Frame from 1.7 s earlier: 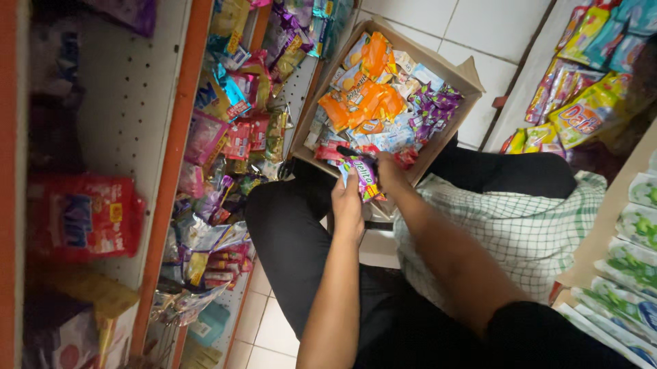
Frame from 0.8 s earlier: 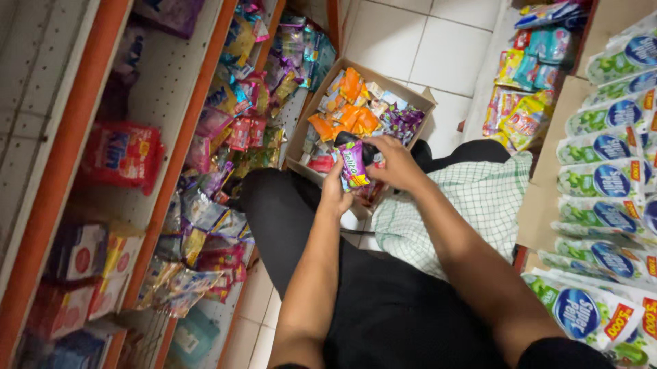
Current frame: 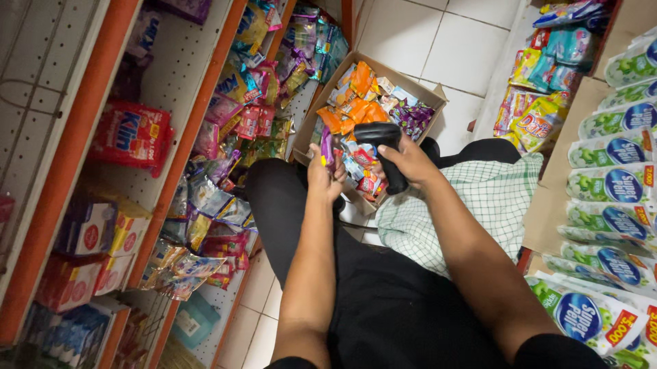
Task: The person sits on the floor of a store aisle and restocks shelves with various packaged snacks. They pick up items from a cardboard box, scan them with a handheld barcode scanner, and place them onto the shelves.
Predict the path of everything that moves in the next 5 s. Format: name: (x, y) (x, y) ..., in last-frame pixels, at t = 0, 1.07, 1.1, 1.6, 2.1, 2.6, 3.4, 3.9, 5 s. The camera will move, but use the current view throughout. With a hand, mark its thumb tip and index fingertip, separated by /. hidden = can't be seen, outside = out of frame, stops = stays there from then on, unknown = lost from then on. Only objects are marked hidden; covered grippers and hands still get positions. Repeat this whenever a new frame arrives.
purple Jelita packet: (327, 148) (336, 155) (336, 155) (336, 157) (346, 165) (359, 168) (359, 166) (374, 178) (374, 173)
black handheld barcode scanner: (381, 144) (369, 156) (368, 157) (366, 160) (378, 151) (380, 181) (375, 189) hidden hidden
white and green checkered cloth: (467, 213) (467, 213) (467, 213) (467, 213) (467, 213) (467, 213) (472, 223) (455, 226) (477, 227)
left hand: (310, 145)/(334, 145) (333, 146)/(341, 145) (334, 146)/(342, 145) (335, 148)/(343, 148) (346, 156)/(350, 158) (365, 167)/(360, 166) (365, 168)/(361, 166) (371, 163)/(380, 170) (368, 165)/(374, 161)
right hand: (379, 151)/(380, 137) (377, 174)/(372, 154) (376, 174)/(371, 155) (374, 177)/(369, 160) (378, 169)/(383, 157) (381, 183)/(385, 175) (397, 255)/(399, 245) (390, 186)/(386, 171) (372, 195)/(378, 159)

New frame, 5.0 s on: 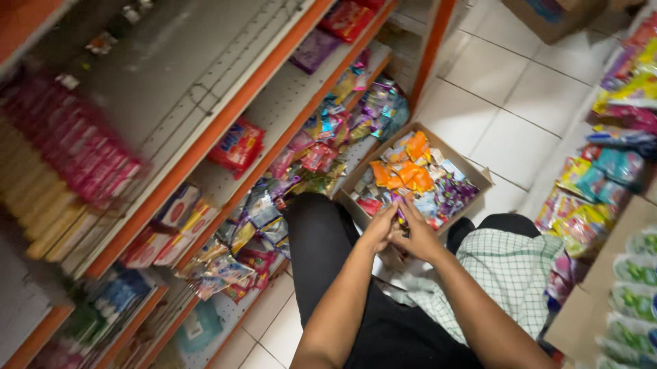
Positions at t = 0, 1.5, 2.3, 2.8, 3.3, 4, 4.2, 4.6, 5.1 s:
purple Jelita packet: (398, 213) (142, 255) outside outside outside outside outside outside hidden
left hand: (394, 206)/(400, 204) (98, 279)/(106, 263) outside outside outside outside outside outside (362, 227)/(362, 226)
right hand: (394, 232)/(403, 200) (183, 194)/(190, 196) outside outside outside outside outside (34, 177)/(33, 173) (371, 239)/(378, 240)

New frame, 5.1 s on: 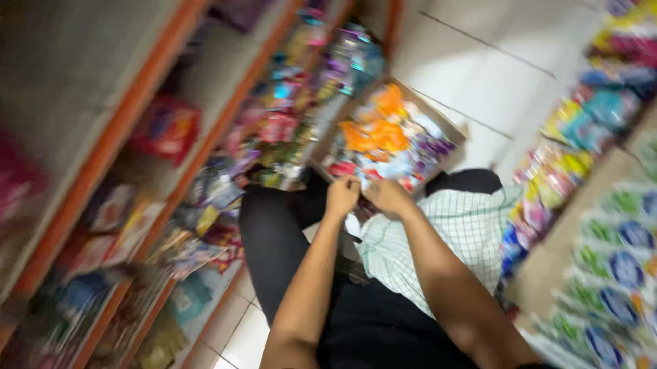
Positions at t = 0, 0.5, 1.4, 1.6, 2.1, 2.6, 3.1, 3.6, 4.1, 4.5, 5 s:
purple Jelita packet: hidden hidden (421, 148) (412, 146) (396, 157) (392, 190) (394, 182) (393, 178) (395, 179) (400, 175) (396, 168)
white and green checkered cloth: (447, 236) (447, 236) (447, 236) (447, 236) (498, 223) (468, 217) (467, 213) stops
left hand: (357, 181)/(357, 180) (402, 157)/(401, 162) (423, 158)/(420, 161) (406, 150)/(403, 151) (379, 157)/(378, 158) (387, 166)/(387, 166) (398, 178)/(397, 167) (399, 181)/(400, 170) (403, 183)/(402, 175) (402, 182)/(401, 172) (398, 170)/(397, 168)
right hand: (367, 193)/(374, 194) (413, 175)/(414, 176) (417, 163)/(417, 163) (413, 168)/(415, 170) (421, 219)/(421, 215) (404, 171)/(412, 165) (404, 166)/(403, 165) (405, 164)/(405, 162) (403, 165)/(402, 162) (411, 157)/(410, 153) (414, 154)/(412, 153)

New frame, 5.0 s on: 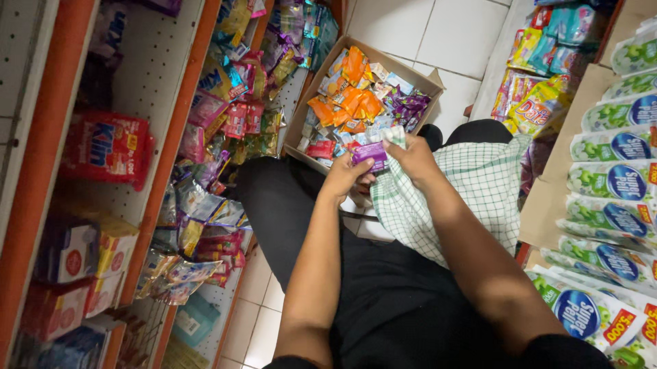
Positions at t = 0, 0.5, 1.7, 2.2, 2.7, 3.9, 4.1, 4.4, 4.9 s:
left hand: (372, 160)/(372, 156) (356, 148)/(367, 150) (365, 156)/(363, 146) (375, 165)/(372, 153) (375, 164)/(372, 151) (375, 160)/(378, 156) (376, 161)/(378, 150) (379, 172)/(382, 157) (376, 169)/(376, 155)
right hand: (387, 141)/(385, 139) (382, 145)/(381, 141) (376, 154)/(373, 155) (391, 133)/(382, 135) (378, 150)/(375, 149) (385, 142)/(382, 147) (397, 129)/(392, 142) (379, 147)/(382, 145) (382, 155)/(377, 147)

